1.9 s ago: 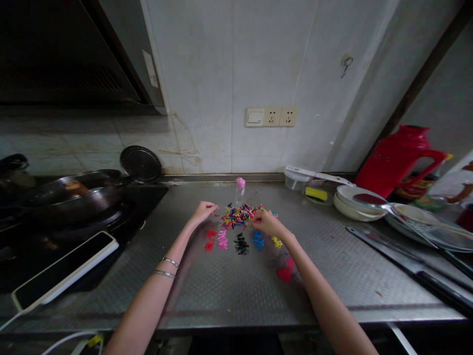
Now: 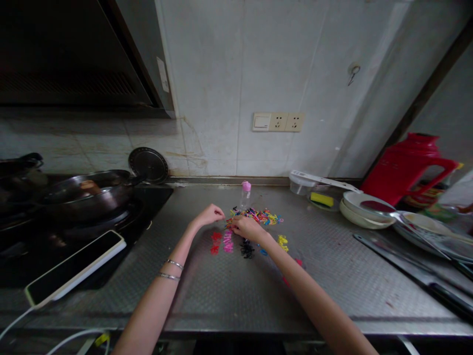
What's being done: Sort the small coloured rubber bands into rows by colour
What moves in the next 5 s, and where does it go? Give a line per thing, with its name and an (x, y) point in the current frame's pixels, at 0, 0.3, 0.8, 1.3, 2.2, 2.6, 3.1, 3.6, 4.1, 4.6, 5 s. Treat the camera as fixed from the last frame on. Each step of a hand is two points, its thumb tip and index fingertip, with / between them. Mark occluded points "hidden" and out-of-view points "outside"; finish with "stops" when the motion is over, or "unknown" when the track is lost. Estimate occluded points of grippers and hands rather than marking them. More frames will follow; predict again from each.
red rubber band: hidden (236, 218) (225, 216) (227, 211) (232, 214) (233, 214) (234, 212) (232, 211) (218, 225) (218, 232) hidden
blue rubber band: hidden hidden hidden (228, 211) (233, 214) (234, 215) (235, 213) (236, 213) (241, 215) (244, 212) (262, 224)
left hand: (224, 217)/(225, 219) (221, 214)/(223, 215) (214, 210)/(215, 212) (228, 214)/(229, 217) (232, 213)/(230, 220) (233, 211)/(232, 217) (235, 210)/(233, 217) (233, 210)/(233, 212) (218, 225)/(216, 227) (218, 233)/(219, 233) (221, 222)/(221, 223)
right hand: (234, 228)/(234, 230) (236, 219)/(234, 221) (228, 216)/(225, 218) (228, 211)/(227, 213) (237, 216)/(234, 212) (234, 217)/(233, 217) (237, 214)/(234, 215) (237, 216)/(235, 218) (242, 217)/(240, 219) (246, 212)/(244, 214) (266, 227)/(263, 229)

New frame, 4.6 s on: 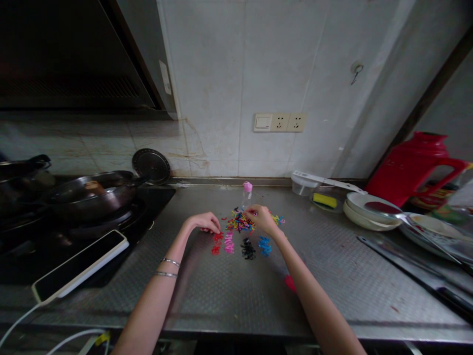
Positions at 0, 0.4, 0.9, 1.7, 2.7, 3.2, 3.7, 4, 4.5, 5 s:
blue rubber band: (245, 213) (263, 225) (266, 233) hidden hidden hidden hidden hidden hidden hidden
red rubber band: hidden hidden hidden hidden (226, 216) (227, 216) (226, 218) (224, 217) (220, 231) hidden
left hand: (219, 234)/(220, 234) (222, 223)/(223, 223) (231, 228)/(231, 228) (231, 222)/(231, 223) (227, 216)/(226, 218) (227, 215)/(225, 218) (226, 217)/(225, 219) (224, 217)/(224, 219) (222, 229)/(221, 232) (217, 224)/(216, 227)
right hand: (247, 213)/(245, 215) (267, 228)/(265, 230) (271, 233)/(267, 233) (271, 232)/(267, 231) (271, 231)/(267, 231) (273, 231)/(269, 232) (273, 232)/(269, 233) (273, 232)/(269, 232) (272, 232)/(269, 232) (251, 231)/(246, 231)

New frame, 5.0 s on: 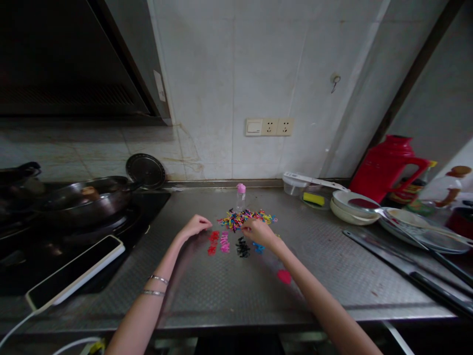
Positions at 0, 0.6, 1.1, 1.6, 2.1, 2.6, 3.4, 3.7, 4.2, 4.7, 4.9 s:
pink rubber band: hidden (219, 221) (219, 223) (224, 224) (231, 228) (223, 234) (224, 234) hidden hidden hidden hidden
left hand: (212, 225)/(212, 228) (210, 226)/(211, 228) (209, 227)/(211, 230) (210, 228)/(212, 229) (213, 223)/(214, 224) (212, 223)/(213, 224) (212, 224)/(213, 225) (212, 223)/(214, 224) (217, 220)/(219, 220) (216, 219)/(217, 221) (214, 227)/(215, 229)
right hand: (245, 230)/(241, 231) (222, 222)/(221, 223) (221, 224)/(220, 224) (228, 231)/(225, 232) (233, 229)/(228, 230) (227, 232)/(224, 233) (229, 232)/(225, 234) (232, 231)/(227, 232) (265, 237)/(261, 239) (276, 242)/(271, 243) (271, 238)/(266, 238)

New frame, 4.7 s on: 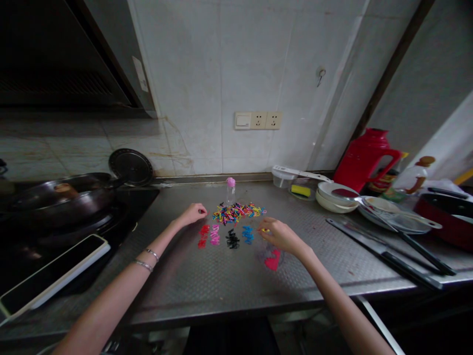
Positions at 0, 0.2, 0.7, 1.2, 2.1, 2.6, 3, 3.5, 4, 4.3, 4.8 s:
yellow rubber band: hidden hidden hidden hidden (256, 206) (256, 213) (258, 212) (259, 214) (267, 226) hidden hidden
left hand: (206, 214)/(207, 216) (204, 222)/(205, 224) (202, 213)/(202, 220) (195, 208)/(197, 218) (193, 207)/(197, 218) (194, 208)/(197, 218) (195, 209)/(197, 219) (196, 209)/(197, 219) (213, 209)/(211, 217) (245, 215)/(246, 215) (260, 214)/(256, 215)
right hand: (263, 233)/(259, 234) (259, 229)/(254, 229) (239, 223)/(236, 224) (228, 222)/(225, 224) (259, 208)/(256, 208) (260, 215)/(257, 215) (262, 214)/(260, 213) (262, 214)/(261, 215) (269, 225)/(269, 227) (277, 223)/(276, 226) (280, 225)/(277, 226)

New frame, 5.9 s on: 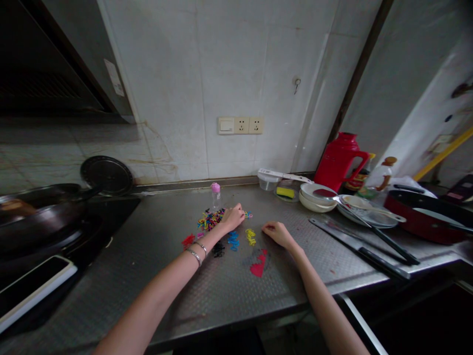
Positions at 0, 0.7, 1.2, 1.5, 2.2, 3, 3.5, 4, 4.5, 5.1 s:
yellow rubber band: (245, 214) (246, 215) (251, 228) (248, 230) hidden hidden hidden hidden hidden hidden
left hand: (245, 216)/(243, 218) (244, 218)/(244, 219) (250, 228)/(251, 230) (247, 230)/(247, 230) (181, 209)/(182, 215) (183, 211)/(183, 218) (183, 211)/(184, 219) (183, 212)/(184, 219) (179, 210)/(181, 217) (200, 222)/(201, 224)
right hand: (265, 229)/(263, 231) (265, 230)/(263, 231) (265, 230)/(263, 232) (265, 230)/(263, 232) (259, 221)/(256, 218) (252, 216)/(252, 217) (250, 211)/(250, 213) (210, 233)/(208, 235) (213, 229)/(212, 231) (235, 220)/(230, 222)

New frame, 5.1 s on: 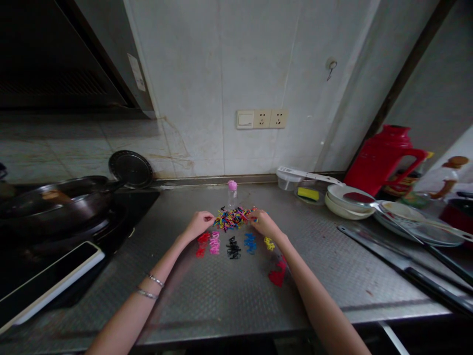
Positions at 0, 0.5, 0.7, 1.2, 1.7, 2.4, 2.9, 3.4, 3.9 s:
yellow rubber band: hidden hidden (241, 222) (244, 220) (254, 217) (268, 228) hidden hidden hidden
yellow rubber band: hidden hidden hidden hidden hidden hidden (242, 222) (255, 229) (271, 236)
left hand: (215, 220)/(216, 222) (217, 222)/(218, 224) (217, 221)/(218, 224) (215, 220)/(216, 222) (214, 219)/(216, 221) (238, 228)/(240, 229) (241, 225)/(240, 228) unknown
right hand: (252, 220)/(246, 222) (244, 225)/(240, 222) (244, 224)/(241, 224) (248, 222)/(244, 222) (258, 222)/(252, 224) (275, 228)/(268, 230) (277, 228)/(270, 229) stops

